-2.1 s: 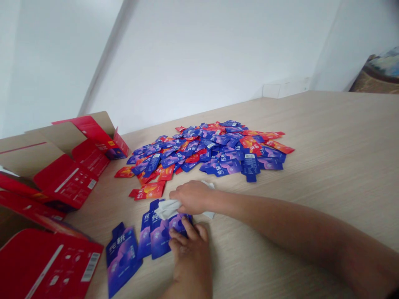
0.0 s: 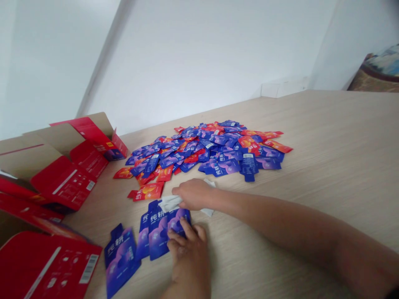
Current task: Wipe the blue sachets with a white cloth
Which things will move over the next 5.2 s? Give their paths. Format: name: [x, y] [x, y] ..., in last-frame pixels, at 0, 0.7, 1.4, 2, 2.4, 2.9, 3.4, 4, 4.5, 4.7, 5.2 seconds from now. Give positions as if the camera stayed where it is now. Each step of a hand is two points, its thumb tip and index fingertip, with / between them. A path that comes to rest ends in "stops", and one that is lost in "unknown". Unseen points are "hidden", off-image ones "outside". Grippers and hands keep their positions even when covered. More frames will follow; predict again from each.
white cloth: [173, 203] [168, 216] [167, 211] [169, 211] [171, 206] [167, 212] [171, 210] [167, 215] [173, 199] [165, 216] [171, 201]
right hand: [179, 206]/[176, 196] [176, 219]/[170, 209] [174, 212]/[169, 201] [177, 214]/[172, 205] [178, 210]/[175, 200] [175, 213]/[171, 203] [178, 214]/[174, 205] [175, 216]/[170, 205] [178, 203]/[176, 193] [173, 218]/[169, 207] [178, 205]/[175, 195]

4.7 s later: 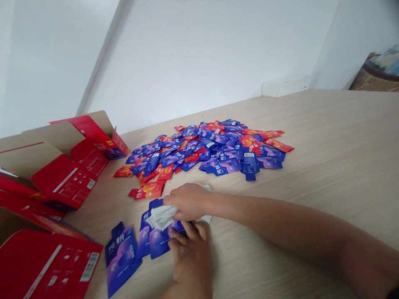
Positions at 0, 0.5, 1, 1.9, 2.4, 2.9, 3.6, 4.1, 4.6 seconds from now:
white cloth: [166, 215] [172, 200] [173, 203] [174, 199] [171, 211] [166, 213] [166, 215] [174, 196] [171, 212]
right hand: [174, 217]/[170, 206] [179, 204]/[175, 194] [180, 208]/[176, 198] [180, 203]/[177, 193] [179, 214]/[174, 204] [174, 214]/[170, 204] [174, 216]/[170, 205] [180, 201]/[178, 191] [178, 214]/[173, 205]

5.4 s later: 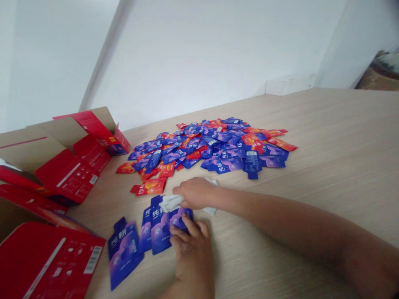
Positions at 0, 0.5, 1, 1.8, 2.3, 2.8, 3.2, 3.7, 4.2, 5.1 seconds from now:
white cloth: [174, 202] [170, 213] [171, 201] [169, 210] [178, 191] [171, 212] [175, 197] [174, 205] [173, 203] [174, 202]
right hand: [181, 205]/[178, 196] [178, 214]/[173, 205] [178, 204]/[174, 195] [177, 213]/[173, 203] [184, 196]/[181, 188] [179, 212]/[175, 204] [181, 200]/[178, 191] [181, 208]/[177, 200] stops

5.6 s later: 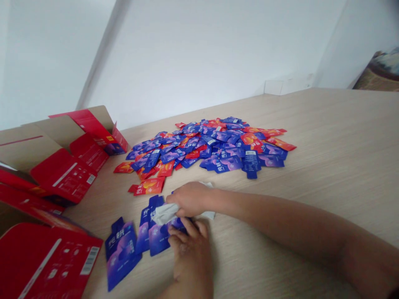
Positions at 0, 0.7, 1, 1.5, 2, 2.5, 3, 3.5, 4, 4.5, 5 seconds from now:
white cloth: [168, 213] [169, 211] [173, 193] [174, 198] [168, 214] [169, 201] [177, 191] [171, 209] [168, 211] [175, 189] [178, 193]
right hand: [177, 214]/[173, 204] [178, 213]/[172, 204] [181, 197]/[177, 187] [181, 202]/[178, 193] [177, 216]/[172, 207] [177, 205]/[172, 196] [183, 197]/[180, 187] [179, 212]/[175, 203] [176, 212]/[171, 202] [182, 194]/[179, 185] [183, 198]/[181, 189]

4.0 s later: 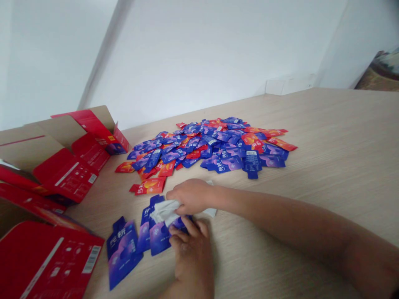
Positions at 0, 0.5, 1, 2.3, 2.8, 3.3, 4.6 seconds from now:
white cloth: [168, 210] [176, 189] [178, 192] [170, 211] [173, 194] [178, 191] [171, 209]
right hand: [176, 211]/[172, 202] [182, 194]/[179, 184] [184, 198]/[181, 189] [177, 214]/[174, 205] [179, 198]/[175, 189] [183, 196]/[182, 187] [178, 212]/[174, 202]

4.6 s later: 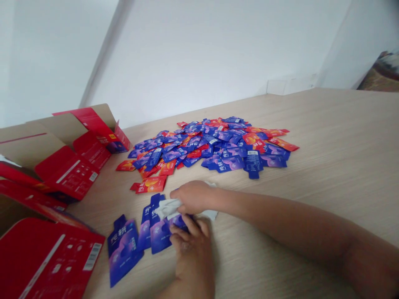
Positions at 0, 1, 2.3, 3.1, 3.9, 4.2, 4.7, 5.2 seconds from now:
white cloth: [171, 208] [174, 189] [177, 190] [173, 192] [168, 210] [173, 203] [168, 210] [172, 193]
right hand: [179, 211]/[175, 201] [181, 194]/[178, 184] [183, 195]/[180, 186] [179, 196]/[176, 186] [176, 212]/[172, 201] [180, 207]/[176, 196] [176, 212]/[172, 201] [179, 197]/[176, 187]

